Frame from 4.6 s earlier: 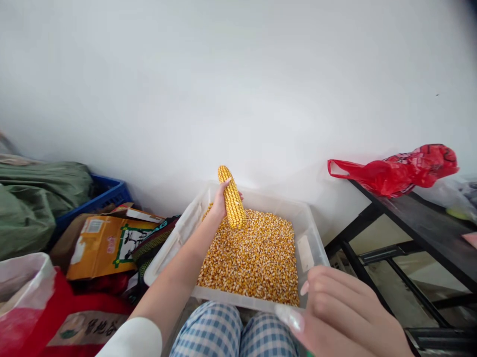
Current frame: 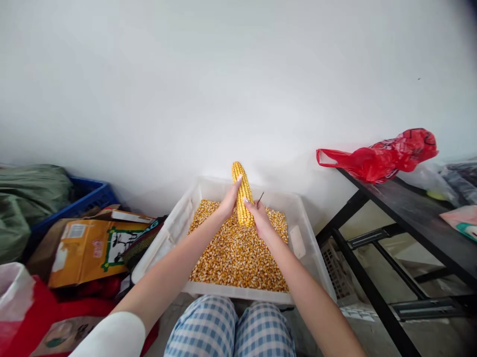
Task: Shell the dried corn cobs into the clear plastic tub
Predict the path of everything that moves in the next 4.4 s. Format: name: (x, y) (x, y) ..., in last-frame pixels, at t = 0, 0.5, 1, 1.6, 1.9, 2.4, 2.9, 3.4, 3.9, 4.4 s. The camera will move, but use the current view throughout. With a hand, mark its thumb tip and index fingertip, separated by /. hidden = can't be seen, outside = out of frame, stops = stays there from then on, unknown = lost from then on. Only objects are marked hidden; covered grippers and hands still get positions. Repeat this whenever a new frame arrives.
dried yellow corn cob: (243, 193) (250, 193) (232, 192) (234, 191) (234, 191) (238, 196) (239, 204) (236, 202) (238, 201) (235, 198)
small green-handled shelling tool: (259, 200) (266, 200) (248, 202) (245, 209) (244, 210) (243, 216) (245, 218) (245, 216) (246, 218) (249, 217)
left hand: (241, 180)/(249, 187) (250, 195)/(258, 193) (238, 185)/(236, 186) (238, 185)/(238, 187) (240, 187)/(239, 186) (247, 197)/(242, 193) (245, 200)/(245, 198) (242, 194)/(245, 202) (246, 198)/(245, 196) (240, 192)/(242, 196)
right hand: (246, 201)/(249, 204) (263, 196)/(254, 198) (249, 205)/(247, 214) (246, 209)/(245, 215) (246, 210)/(245, 218) (244, 216)/(245, 223) (244, 218)/(247, 228) (244, 216)/(244, 224) stops

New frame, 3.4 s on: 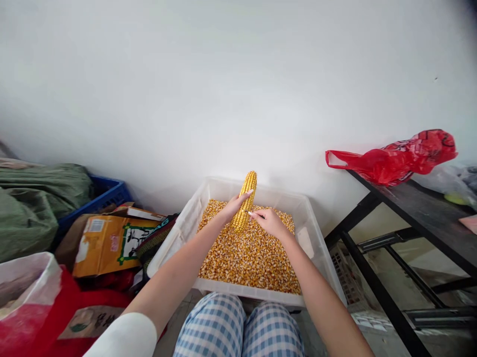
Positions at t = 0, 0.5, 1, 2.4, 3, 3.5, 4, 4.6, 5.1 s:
left hand: (250, 193)/(254, 201) (255, 197)/(253, 195) (249, 191)/(250, 195) (251, 198)/(246, 194) (255, 206)/(245, 202) (255, 207)/(251, 201) (253, 201)/(250, 194) (251, 198)/(249, 193) (254, 202)/(251, 197)
right hand: (252, 215)/(252, 223) (251, 216)/(253, 224) (252, 216)/(251, 223) (254, 218)/(251, 216) (254, 224)/(250, 223) (253, 220)/(252, 225) stops

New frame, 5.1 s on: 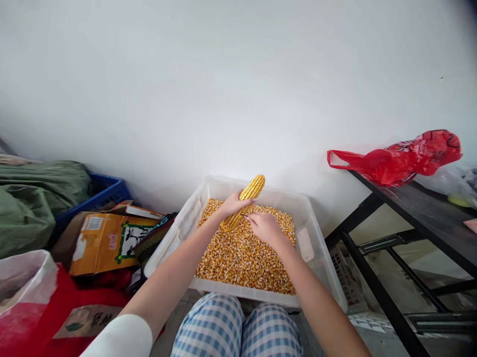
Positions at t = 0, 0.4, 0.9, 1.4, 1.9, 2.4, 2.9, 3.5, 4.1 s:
small green-handled shelling tool: hidden hidden hidden hidden (253, 216) (251, 214) (249, 215) (247, 217) (245, 222)

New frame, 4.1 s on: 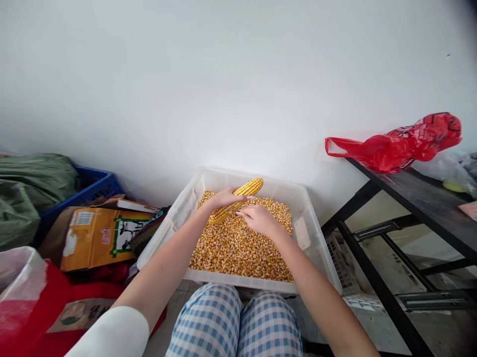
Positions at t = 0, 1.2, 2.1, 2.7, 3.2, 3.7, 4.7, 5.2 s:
right hand: (240, 215)/(243, 221) (246, 211)/(245, 214) (242, 212)/(243, 217) (235, 219)/(238, 223) (246, 208)/(248, 215) (247, 206)/(247, 213) (248, 211)/(247, 212) (245, 211)/(244, 215)

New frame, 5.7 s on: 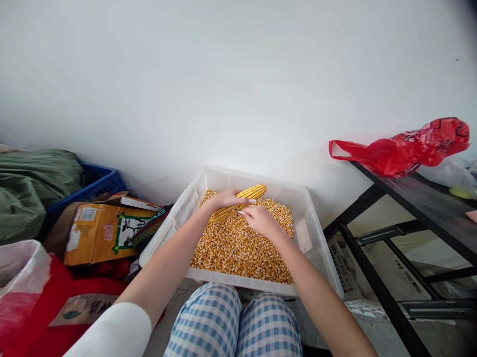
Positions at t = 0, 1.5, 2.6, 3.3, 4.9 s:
dried yellow corn cob: (238, 201) (240, 204) (274, 197) (279, 248) (241, 188)
small green-handled shelling tool: (242, 213) hidden (293, 201) hidden (269, 186)
left hand: (250, 202)/(248, 203) (250, 205)/(248, 204) (232, 245)/(234, 217) outside (243, 179)/(249, 185)
right hand: (242, 213)/(244, 219) (243, 215)/(244, 221) (277, 204)/(280, 207) (287, 260)/(288, 249) (269, 184)/(265, 198)

